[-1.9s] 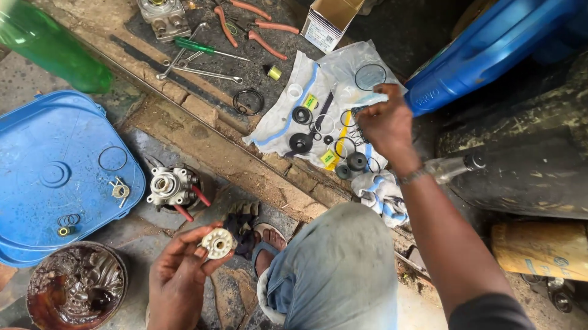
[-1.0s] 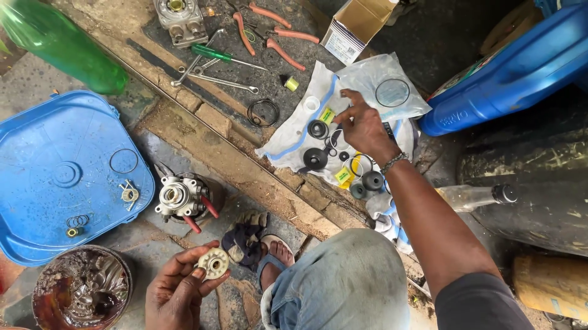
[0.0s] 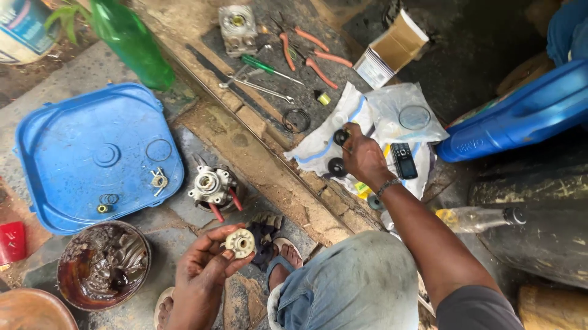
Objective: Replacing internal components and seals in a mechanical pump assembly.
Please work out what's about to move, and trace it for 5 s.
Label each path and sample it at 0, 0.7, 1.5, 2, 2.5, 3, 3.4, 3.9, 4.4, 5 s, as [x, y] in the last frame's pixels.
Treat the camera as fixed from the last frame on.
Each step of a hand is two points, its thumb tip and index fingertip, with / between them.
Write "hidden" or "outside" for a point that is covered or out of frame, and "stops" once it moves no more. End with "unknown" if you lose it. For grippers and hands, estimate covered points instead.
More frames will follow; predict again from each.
cream plastic pump piston: [240, 243] [226, 250] [221, 258] [217, 259] [213, 269] [213, 273] [198, 276] [192, 285] [218, 278] [440, 267]
left hand: [227, 254]/[235, 230] [214, 260]/[221, 232] [202, 272]/[211, 243] [197, 262]/[209, 244] [194, 264]/[203, 249] [195, 280]/[202, 265] [174, 297]/[176, 273] [178, 311]/[170, 288] [208, 305]/[206, 272] [253, 280]/[252, 263]
right hand: [347, 149]/[348, 124] [325, 165]/[330, 133] [247, 251]/[254, 214] [237, 256]/[245, 218] [235, 256]/[242, 219] [230, 251]/[237, 221] [222, 267]/[230, 216] [212, 269]/[212, 224] [235, 278]/[225, 223] [455, 269]/[469, 244]

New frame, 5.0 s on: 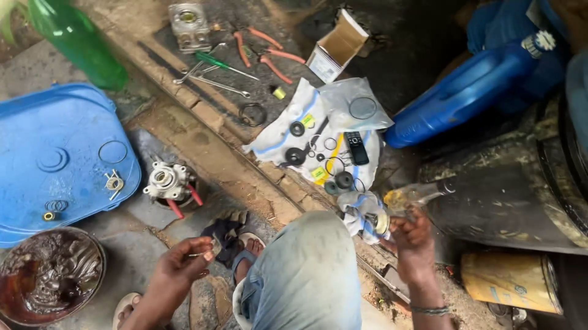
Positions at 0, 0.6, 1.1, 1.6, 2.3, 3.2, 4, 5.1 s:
cream plastic pump piston: [381, 223] [455, 202] hidden [185, 226] [128, 225] [147, 195] [161, 184] [129, 232]
white rag with yellow and blue stripes: [360, 213] [414, 218] [226, 207] [103, 286] [92, 218] [130, 194] [97, 202] [146, 252]
left hand: [210, 255]/[210, 242] [259, 238]/[257, 213] [205, 273]/[221, 215] [136, 325]/[143, 305] [62, 227]/[87, 217] [136, 201]/[142, 192] [103, 210]/[116, 199] [105, 196]/[118, 194]
right hand: [393, 222]/[403, 199] [469, 208]/[483, 167] unknown

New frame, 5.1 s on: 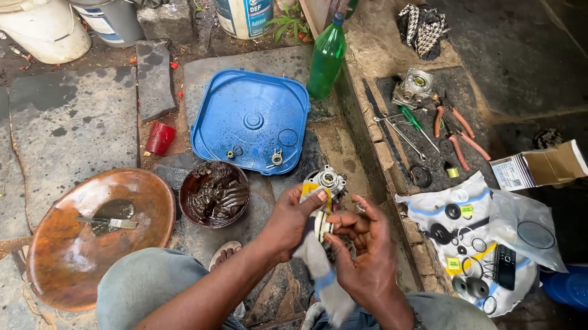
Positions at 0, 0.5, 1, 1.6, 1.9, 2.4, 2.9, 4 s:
cream plastic pump piston: [322, 226] [332, 224] [368, 234] [367, 255] [360, 240] [369, 234] [376, 230] [350, 223]
white rag with yellow and blue stripes: [319, 248] [327, 229] [349, 232] [350, 240] [336, 236] [329, 222] [299, 232] [299, 232]
left hand: [322, 192]/[329, 195] [331, 204]/[339, 201] [346, 232]/[357, 231] [353, 251]/[360, 233] [347, 228]/[344, 214] [344, 224]/[338, 218] [359, 250]/[350, 213] [352, 242]/[354, 211]
right hand: [332, 236]/[359, 194] [340, 231]/[377, 192] [391, 213]/[382, 197] [394, 217]/[389, 196] [383, 233]/[393, 209] [372, 221]/[363, 207] [402, 212]/[391, 200] [363, 228]/[384, 194]

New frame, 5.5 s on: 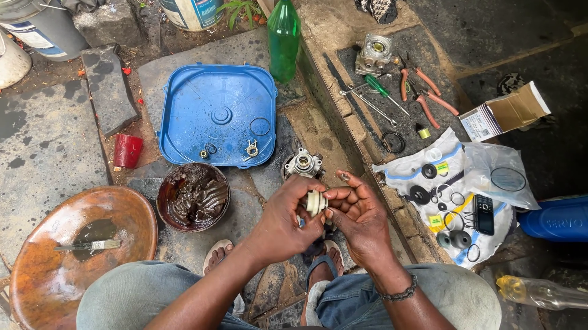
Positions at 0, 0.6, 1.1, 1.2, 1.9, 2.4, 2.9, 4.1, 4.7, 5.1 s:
cream plastic pump piston: [316, 203] [316, 198] [333, 205] [338, 209] [346, 217] [349, 219] [347, 210] [348, 210] [356, 215] [356, 218]
left hand: [326, 216]/[325, 190] [320, 207]/[318, 191] [327, 218]/[328, 200] [331, 220]/[331, 202] [343, 228]/[342, 211] [345, 232]/[347, 212] [340, 226]/[344, 207] [342, 224]/[343, 206] [350, 226]/[356, 204] [349, 229]/[350, 214]
right hand: [327, 212]/[339, 173] [331, 198]/[329, 180] [338, 198]/[354, 173] [346, 194]/[350, 176] [355, 196]/[347, 182] [360, 199]/[352, 186] [387, 197]/[385, 184] [416, 186]/[410, 171] [375, 191]/[371, 176] [376, 190]/[366, 180]

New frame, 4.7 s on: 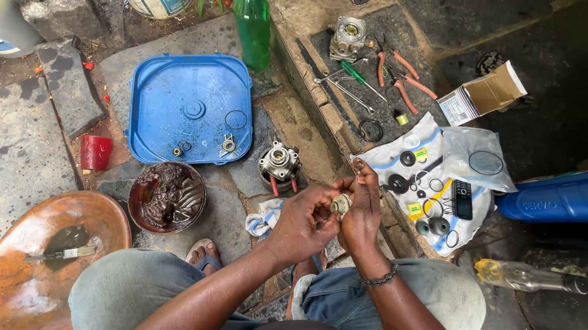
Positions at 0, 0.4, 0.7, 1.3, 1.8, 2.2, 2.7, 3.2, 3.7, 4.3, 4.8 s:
cream plastic pump piston: [341, 206] [341, 209] [341, 209] [333, 199] [332, 195] [332, 193] [332, 192] [337, 191] [341, 179] [345, 179] [383, 161]
left hand: [334, 219]/[339, 196] [333, 222]/[333, 207] [332, 224]/[337, 206] [326, 216]/[329, 196] [325, 217]/[327, 199] [322, 214]/[326, 199] [323, 210]/[329, 199] [330, 206]/[326, 205] [331, 206]/[334, 199] [341, 207]/[345, 190] [346, 197]/[355, 178]
right hand: [359, 180]/[354, 165] [360, 179]/[349, 168] [360, 178]/[347, 170] [341, 202]/[349, 160] [333, 205]/[344, 160] [330, 203]/[345, 158] [331, 200]/[344, 158] [339, 198]/[349, 160] [347, 185]/[345, 159] [351, 179]/[348, 159] [337, 135]/[329, 129]

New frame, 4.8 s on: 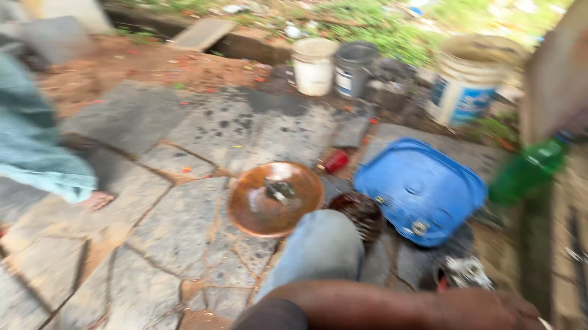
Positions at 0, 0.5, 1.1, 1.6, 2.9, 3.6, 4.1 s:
white rag with yellow and blue stripes: [389, 282] [389, 282] [389, 282] [358, 299] [309, 238] [312, 244] [327, 233]
left hand: outside [430, 299]/[434, 311] [392, 327]/[403, 316] [366, 303]/[374, 289] [314, 247]/[305, 247] [302, 284]/[308, 273] [337, 236]/[325, 209]
right hand: [520, 299]/[513, 286] outside outside outside outside outside outside

